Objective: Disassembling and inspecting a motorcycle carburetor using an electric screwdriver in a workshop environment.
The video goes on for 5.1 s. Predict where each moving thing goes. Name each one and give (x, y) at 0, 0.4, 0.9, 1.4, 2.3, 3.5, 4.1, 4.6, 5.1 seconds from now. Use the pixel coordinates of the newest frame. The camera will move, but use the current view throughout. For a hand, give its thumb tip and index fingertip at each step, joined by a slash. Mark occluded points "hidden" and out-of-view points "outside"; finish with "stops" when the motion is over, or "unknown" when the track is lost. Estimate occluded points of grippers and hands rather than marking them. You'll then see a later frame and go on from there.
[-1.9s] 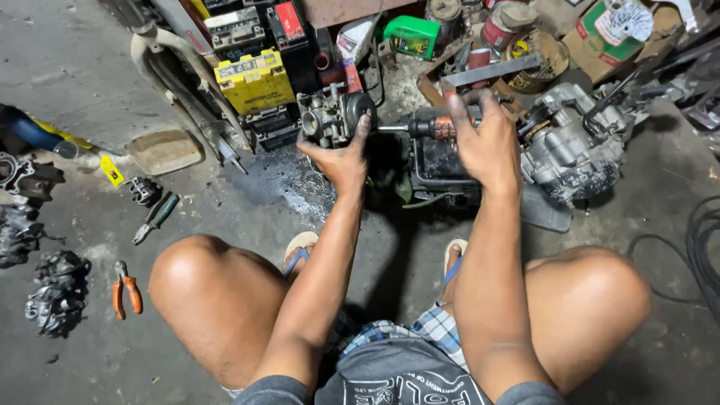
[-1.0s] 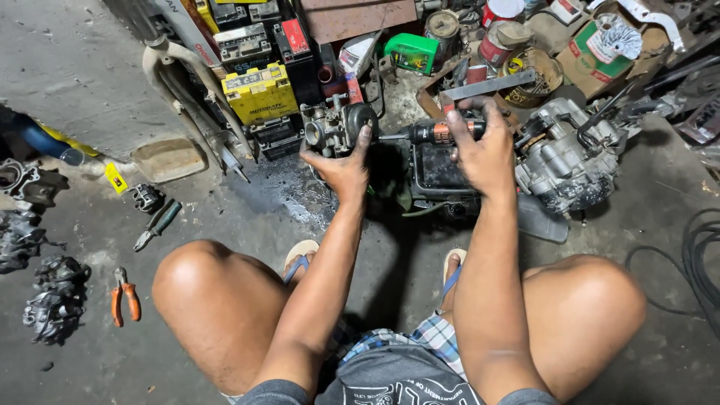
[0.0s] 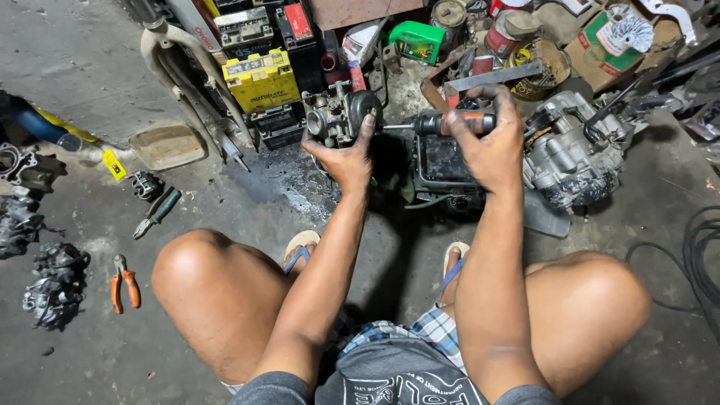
orange and black screwdriver: (443, 124) (444, 119) (442, 124) (443, 122) (444, 121) (447, 121) (462, 110) hidden hidden
right hand: (451, 113)/(469, 97) (441, 124)/(470, 98) (444, 123)/(467, 98) (443, 127)/(469, 102) (454, 113)/(473, 98) (462, 109)/(477, 102) (475, 106)/(486, 107) (393, 154)/(414, 127) (389, 169)/(392, 163)

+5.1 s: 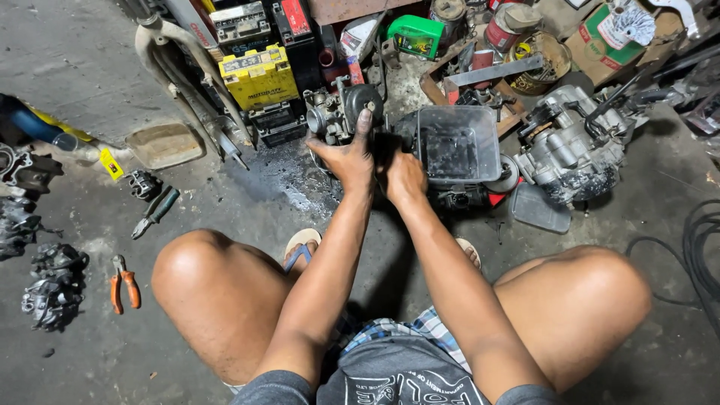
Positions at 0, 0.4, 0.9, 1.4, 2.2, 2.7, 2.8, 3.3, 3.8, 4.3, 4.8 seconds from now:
right hand: (389, 167)/(391, 161) (399, 170)/(394, 166) (400, 165)/(395, 166) (403, 166)/(398, 166) (397, 164)/(404, 162) (381, 128)/(385, 120) (383, 128)/(388, 122) (383, 128)/(390, 118) (384, 125)/(391, 122) stops

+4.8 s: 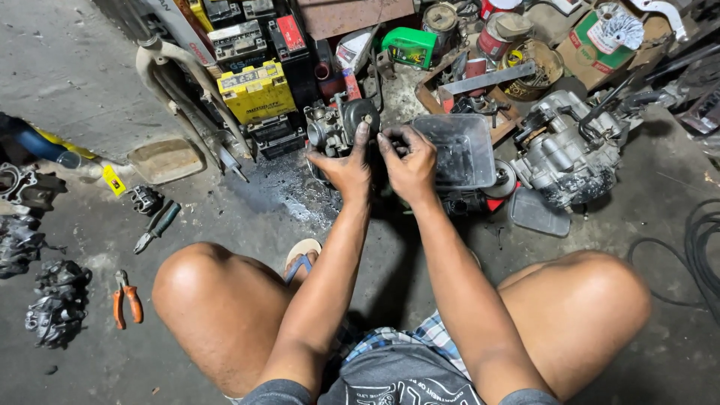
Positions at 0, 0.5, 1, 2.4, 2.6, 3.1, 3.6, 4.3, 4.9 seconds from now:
round black carburetor cap: (361, 119) (363, 122) (361, 122) (361, 118) (361, 121) (374, 125) (392, 117) (425, 108) (433, 156)
left hand: (370, 123)/(320, 133) (372, 127)/(319, 135) (370, 125)/(320, 135) (363, 124)/(319, 136) (369, 125)/(320, 136) (351, 126)/(330, 134) (360, 126)/(327, 136) (360, 122)/(324, 136) (366, 120)/(327, 135)
right hand: (382, 136)/(384, 136) (383, 141)/(383, 134) (379, 143)/(386, 134) (442, 153)/(447, 151) (420, 143)/(432, 121) (373, 152)/(375, 105) (379, 143)/(396, 94) (442, 104)/(429, 107) (442, 152)/(451, 148)

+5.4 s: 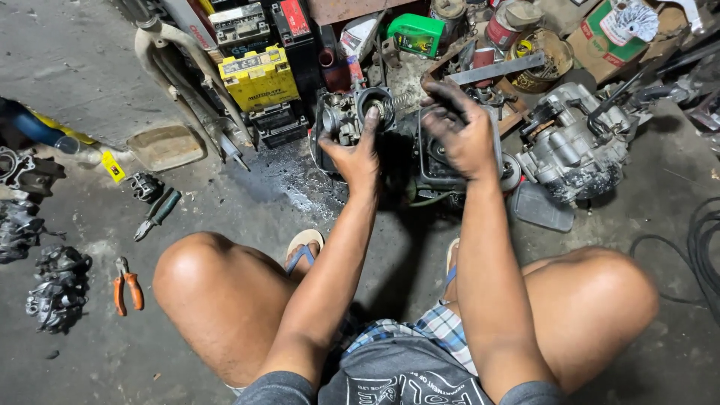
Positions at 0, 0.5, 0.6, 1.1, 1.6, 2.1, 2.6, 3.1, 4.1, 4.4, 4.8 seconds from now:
metal carburetor body: (353, 115) (355, 115) (359, 116) (365, 116) (366, 116) (369, 118) (365, 116) stops
carburetor diaphragm slide with coil spring: (388, 106) (403, 105) (404, 107) (403, 108) (407, 109) (409, 110) (411, 117) (443, 110) (460, 145) (459, 147) (467, 143)
left hand: (376, 109)/(335, 122) (383, 112)/(337, 120) (388, 112)/(339, 119) (380, 121)/(342, 124) (382, 124)/(342, 123) (388, 118)/(346, 125) (387, 123)/(341, 124) (355, 119)/(332, 129) (331, 110)/(341, 117) (330, 114)/(332, 111) (317, 117)/(340, 114)
right hand: (418, 117)/(425, 87) (417, 112)/(430, 94) (416, 109)/(430, 93) (416, 107)/(429, 89) (434, 102)/(451, 84) (425, 106)/(435, 89) (398, 123)/(422, 86) (446, 100)/(482, 76) (462, 133)/(494, 118) (464, 119)/(487, 109) (389, 153)/(400, 106)

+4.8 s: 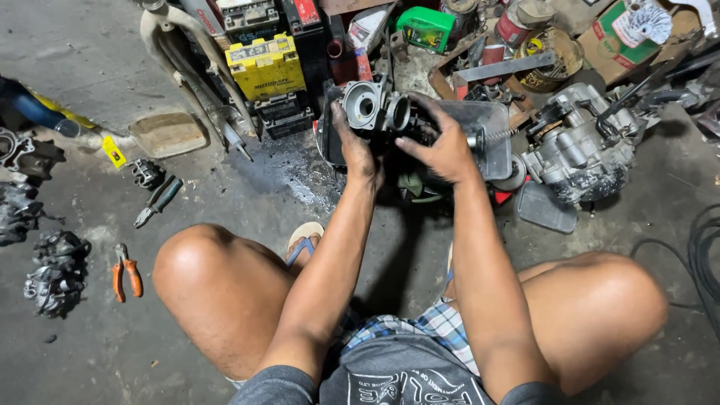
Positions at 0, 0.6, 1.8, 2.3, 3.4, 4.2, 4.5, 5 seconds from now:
metal carburetor body: (372, 109) (387, 108) (368, 102) (348, 97) (341, 93) (335, 91) stops
thin green-handled tool: hidden hidden hidden hidden (396, 164) (380, 166) (376, 165) (377, 160)
left hand: (326, 105)/(349, 103) (337, 83)/(375, 92) (362, 96)/(347, 95) (346, 92)/(343, 99) (342, 103)/(334, 101) (338, 97)/(334, 101) (335, 91)/(333, 93) (336, 89)/(334, 88)
right hand: (398, 145)/(412, 96) (381, 144)/(403, 93) (410, 83)/(407, 87) (375, 156)/(395, 139) (406, 137)/(411, 138) (385, 180)/(399, 149) (388, 176)/(394, 152) (398, 162)/(405, 140)

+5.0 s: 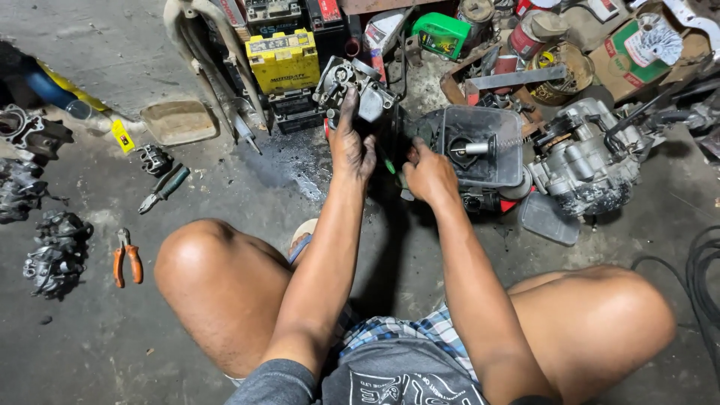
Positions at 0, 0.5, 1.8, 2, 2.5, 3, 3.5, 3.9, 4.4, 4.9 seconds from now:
metal carburetor body: (354, 91) (353, 89) (340, 92) (340, 93) (338, 91) (340, 92) (340, 93) (344, 94) stops
orange and black screwdriver: hidden (439, 129) (430, 115) stops
left hand: (356, 90)/(353, 89) (354, 93)/(350, 86) (347, 93)/(340, 96) (348, 93)/(339, 95) (345, 108)/(338, 104) (349, 105)/(339, 104) (350, 111)/(341, 110) (353, 110)/(344, 108) (353, 111)/(339, 118) (353, 115)/(345, 118)
right hand: (410, 166)/(418, 145) (433, 135)/(449, 130) (439, 118)/(448, 115) (434, 118)/(446, 112) (435, 121)/(455, 102) (462, 110)/(448, 111) (440, 117)/(458, 103) (472, 112)/(455, 110) (454, 113)/(454, 116) (446, 112)/(458, 106)

